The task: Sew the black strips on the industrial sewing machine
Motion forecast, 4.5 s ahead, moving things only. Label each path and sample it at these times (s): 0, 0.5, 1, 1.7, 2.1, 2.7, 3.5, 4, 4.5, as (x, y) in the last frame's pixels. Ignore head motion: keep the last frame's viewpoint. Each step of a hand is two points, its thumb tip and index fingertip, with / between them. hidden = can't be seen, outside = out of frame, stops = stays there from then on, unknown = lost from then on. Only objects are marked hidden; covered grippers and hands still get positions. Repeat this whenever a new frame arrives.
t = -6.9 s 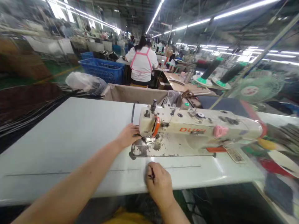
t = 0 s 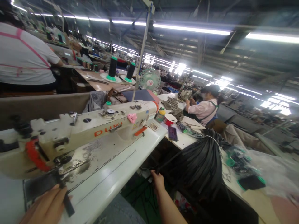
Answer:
black strip: hidden hidden (17, 137) (22, 132) hidden hidden hidden outside outside
black strip: (167, 162) (155, 162) (137, 162) (121, 170) (80, 195) (63, 190) (60, 184) (49, 184) (46, 181)
dark red thread snips: hidden (156, 166) (142, 169) (128, 181) (99, 202) (78, 196) (75, 191) (63, 197) (6, 219)
right hand: (154, 164)/(153, 168) (148, 164)/(149, 166) (131, 170)/(134, 162) (117, 185)/(118, 173) (91, 204)/(85, 190) (68, 202)/(67, 190) (69, 192)/(65, 183) (55, 199)/(51, 201) outside

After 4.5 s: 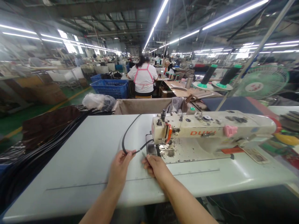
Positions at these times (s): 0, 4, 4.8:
black strip: (123, 141) (79, 134) (79, 134)
black strip: (158, 151) (150, 140) (158, 153)
dark red thread snips: (146, 159) hidden (168, 173)
left hand: (132, 151)/(131, 152) (157, 167)/(156, 155) (157, 166)/(160, 156)
right hand: (146, 151)/(143, 162) (163, 168)/(161, 159) (165, 172)/(163, 162)

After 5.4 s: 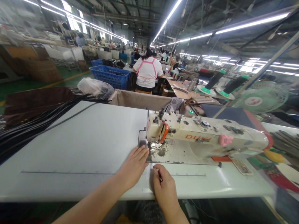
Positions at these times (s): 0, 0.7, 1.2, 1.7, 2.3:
black strip: (149, 146) (148, 114) (148, 114) (137, 120) (132, 122)
left hand: (147, 161)/(149, 152) (145, 155)/(149, 148) (145, 146)/(149, 142) (145, 141)/(148, 138) (143, 143)/(145, 143)

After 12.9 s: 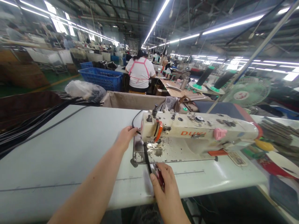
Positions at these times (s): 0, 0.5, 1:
black strip: (133, 120) (110, 130) (95, 144)
dark red thread snips: (159, 176) (134, 163) (122, 162)
left hand: (138, 127)/(137, 131) (120, 141)/(119, 142) (107, 162)/(106, 161)
right hand: (154, 173)/(153, 165) (133, 162)/(130, 171) (123, 154)/(120, 165)

